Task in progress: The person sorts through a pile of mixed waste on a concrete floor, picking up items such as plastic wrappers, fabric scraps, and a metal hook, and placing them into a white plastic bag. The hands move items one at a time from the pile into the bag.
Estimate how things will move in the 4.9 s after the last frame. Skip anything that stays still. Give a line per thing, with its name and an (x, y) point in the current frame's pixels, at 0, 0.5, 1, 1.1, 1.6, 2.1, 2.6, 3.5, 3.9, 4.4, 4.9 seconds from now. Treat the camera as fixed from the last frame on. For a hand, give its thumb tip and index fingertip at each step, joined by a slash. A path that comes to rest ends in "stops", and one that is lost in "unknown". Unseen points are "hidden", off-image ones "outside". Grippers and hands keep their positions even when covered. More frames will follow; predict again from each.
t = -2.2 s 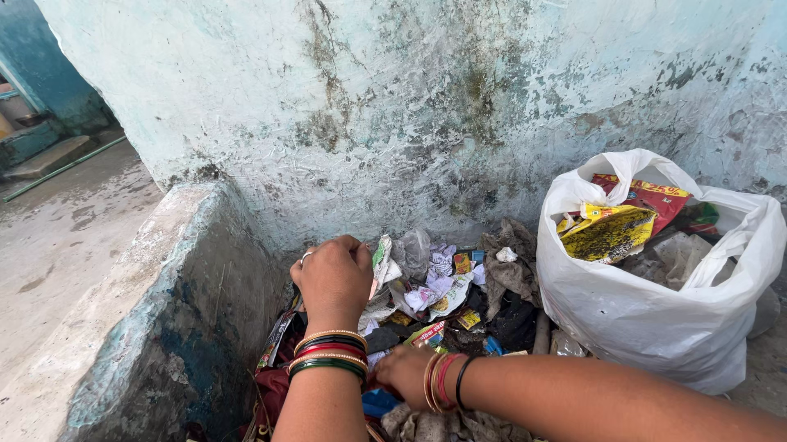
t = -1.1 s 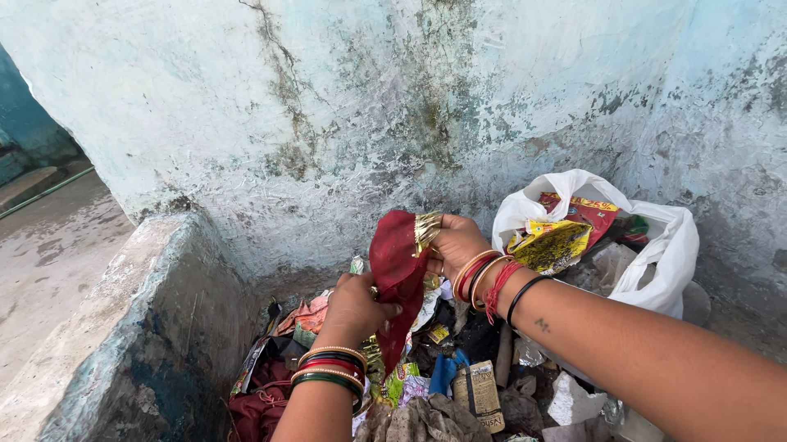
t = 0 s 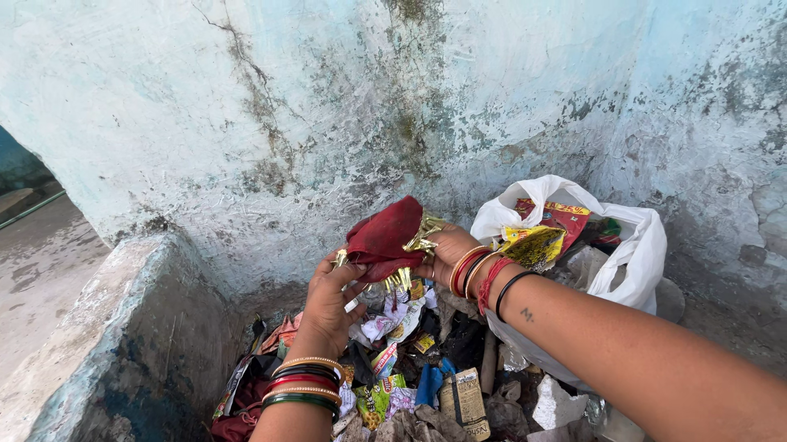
red cloth with gold fringe: (387, 242) (547, 197) (589, 199) (577, 211) (540, 261) (527, 258) (544, 276) (534, 262) stops
dirty beige rag: (412, 427) (412, 427) (412, 427) (412, 427) (412, 427) (412, 427) (412, 427) (412, 427) (412, 427) (412, 427) (409, 361)
white plastic bag: (572, 270) (572, 270) (572, 270) (585, 289) (579, 288) (574, 283) stops
left hand: (360, 267)/(350, 248) (400, 287)/(387, 262) (476, 255)/(448, 272) (483, 256)/(454, 274) (485, 271)/(475, 276) (486, 272)/(479, 274) (459, 263)/(450, 269) (398, 273)/(391, 277) (377, 284)/(369, 288) (378, 318)/(373, 314) (408, 372)/(389, 310)
right hand: (414, 236)/(409, 223) (548, 167)/(534, 170) (596, 191)/(589, 174) (572, 202)/(564, 183) (532, 288)/(495, 273) (517, 310)/(495, 294) (507, 277)/(502, 271) (498, 243)/(492, 244) (455, 281)/(448, 281) outside (445, 313)/(412, 285)

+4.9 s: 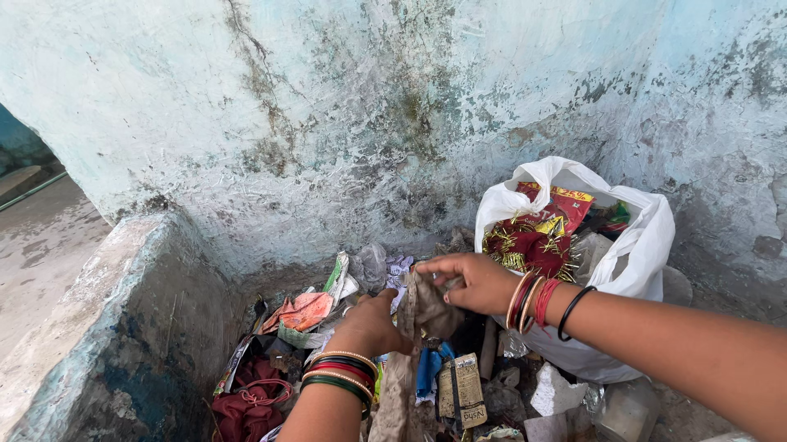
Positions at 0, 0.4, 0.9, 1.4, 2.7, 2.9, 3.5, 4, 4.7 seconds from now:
dirty beige rag: (412, 344) (418, 317) (416, 334) (426, 280) (406, 227) (408, 228) (454, 191) (598, 151) (569, 218)
left hand: (411, 355)/(392, 294) (394, 326)/(380, 314) (419, 267)/(421, 258) (411, 339)/(396, 299) (355, 240)/(375, 221) (359, 237)/(386, 220) (399, 245)/(397, 232) (494, 226)/(492, 222) (498, 254)/(470, 262)
right hand: (449, 297)/(415, 268) (453, 248)/(427, 211) (429, 290)/(429, 266) (443, 231)/(437, 222) (446, 235)/(441, 238) (447, 243)/(431, 250) (490, 188)/(476, 169) (633, 145)/(623, 120) (581, 242)/(540, 203)

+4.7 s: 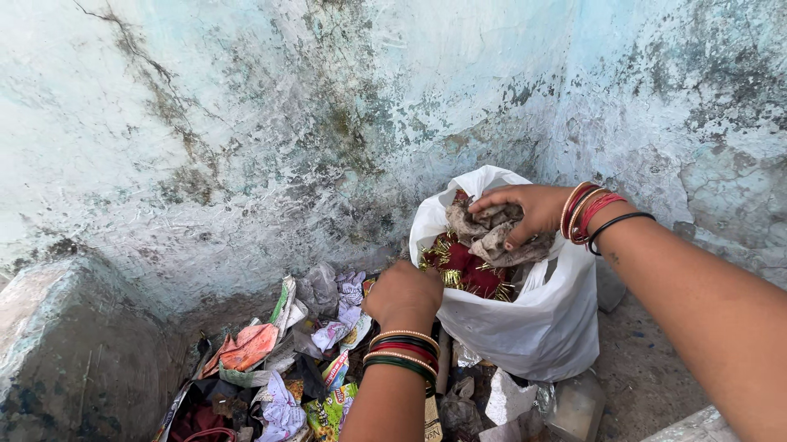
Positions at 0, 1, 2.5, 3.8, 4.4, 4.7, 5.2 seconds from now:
dirty beige rag: (494, 230) (506, 242) (472, 234) (475, 244) stops
left hand: (433, 271)/(408, 281) (446, 257)/(440, 266) (445, 268)/(431, 275) (455, 310)/(447, 318) (454, 271)/(428, 274) (437, 266)/(432, 261) (416, 271)/(416, 262)
right hand: (510, 250)/(470, 215) (477, 296)/(459, 265) (462, 283)/(440, 269) (545, 294)/(536, 283) (578, 297)/(577, 285) (583, 252)/(579, 241) (574, 248)/(583, 245)

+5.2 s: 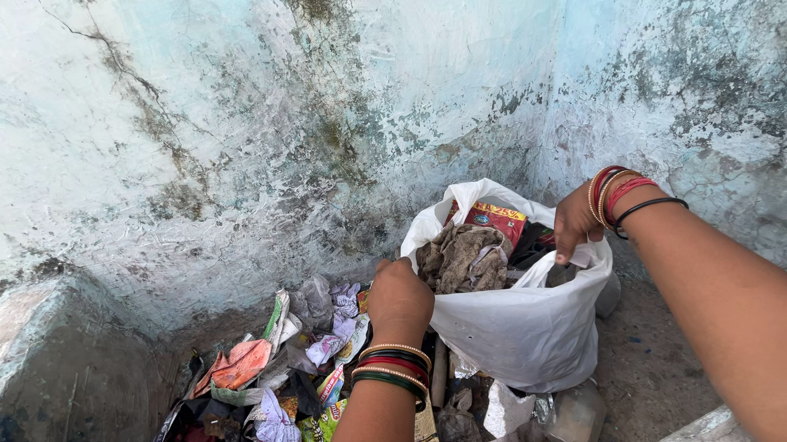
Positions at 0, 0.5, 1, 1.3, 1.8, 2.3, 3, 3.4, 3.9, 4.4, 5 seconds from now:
dirty beige rag: (467, 257) (447, 272) (466, 264) (471, 260) (469, 264) (456, 273) stops
black Nisha packet: (424, 425) (424, 425) (424, 425) (424, 425) (424, 425) (424, 425) (424, 425) (424, 425) (384, 421) (369, 402) (481, 253)
white plastic bag: (509, 289) (504, 293) (508, 292) (510, 293) (512, 293) (512, 285) (500, 288) (500, 288) (500, 288) (500, 288) (504, 307)
left hand: (409, 284)/(409, 274) (413, 297)/(393, 250) (434, 296)/(400, 233) (426, 292)/(401, 224) (437, 274)/(408, 226) (424, 281)/(425, 258) (399, 275)/(394, 260) (349, 324)/(347, 310) (351, 335)/(353, 318) (326, 303)/(324, 293) (411, 301)/(411, 270)
right hand: (566, 256)/(575, 253) (478, 311)/(452, 291) (493, 318)/(461, 276) (492, 305)/(470, 262) (502, 312)/(464, 254) (478, 242)/(473, 176) (421, 263)/(417, 263) (434, 388)/(427, 378) (455, 441)/outside (394, 348)/(381, 352) (458, 204)/(459, 203)

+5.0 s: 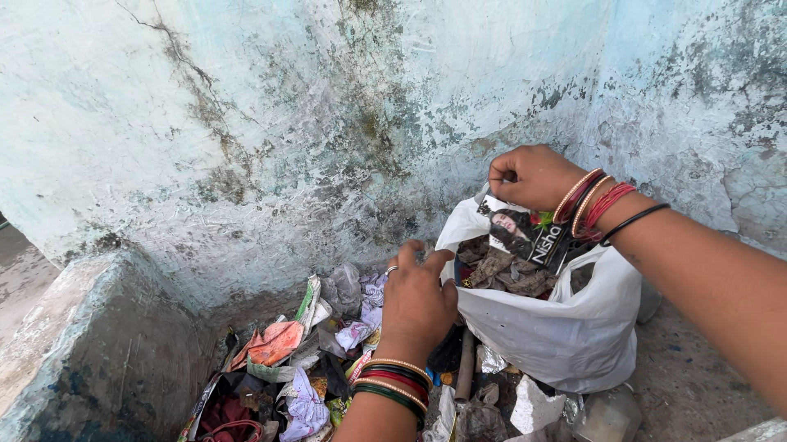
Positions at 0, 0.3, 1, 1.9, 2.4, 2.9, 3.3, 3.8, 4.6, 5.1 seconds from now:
black Nisha packet: (529, 238) (523, 242) (483, 271) (474, 259) stops
black cloth: (446, 354) (446, 354) (446, 354) (446, 354) (446, 354) (446, 354) (446, 354) (446, 354) (422, 342) (384, 321)
white plastic bag: (544, 297) (546, 295) (544, 286) (543, 287) (544, 286) (540, 280) stops
left hand: (446, 286)/(447, 256) (454, 305)/(456, 279) (451, 289)/(459, 287) (457, 298)/(461, 296) (457, 296)/(461, 277) (423, 293)/(430, 268) (391, 292)/(397, 277) (382, 293)/(389, 282) (372, 307)/(383, 297) (365, 323)/(362, 296)
right hand: (497, 193)/(498, 192) (511, 211)/(496, 209) (522, 290)/(479, 285) (567, 315)/(557, 310) (572, 286)/(563, 274) (495, 255)/(498, 253) (449, 286)/(447, 279) (438, 338)/(430, 332) (466, 379)/(449, 369) (408, 306)/(391, 295)

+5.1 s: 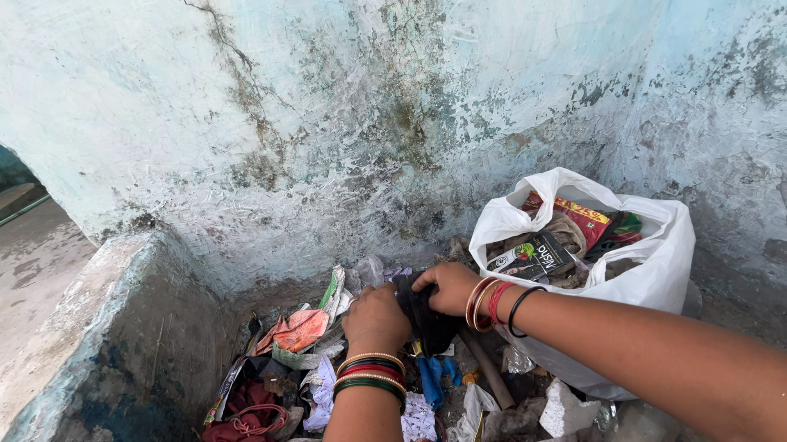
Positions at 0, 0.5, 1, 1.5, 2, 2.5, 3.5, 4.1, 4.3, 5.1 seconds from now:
black cloth: (427, 314) (418, 280) (423, 255) (443, 287) (453, 280) (444, 247) (486, 193) (596, 210) (602, 219) (608, 235)
white plastic bag: (582, 276) (582, 276) (582, 276) (582, 276) (582, 276) (582, 276) (582, 276) (593, 289) (596, 284) (574, 282)
left hand: (395, 316)/(392, 289) (416, 312)/(343, 257) (397, 300)/(341, 266) (423, 267)/(359, 231) (399, 272)/(371, 242) (401, 304)/(391, 297) (416, 228)/(413, 209) (510, 285)/(513, 269) (528, 280)/(526, 260) (590, 273)/(578, 245)
right hand: (436, 301)/(419, 289) (432, 259)/(415, 242) (455, 222)/(441, 201) (440, 309)/(440, 250) (450, 251)/(456, 231) (460, 210)/(459, 203) (483, 188)/(487, 165) (599, 193)/(589, 179) (595, 207)/(600, 183) (634, 253)/(614, 237)

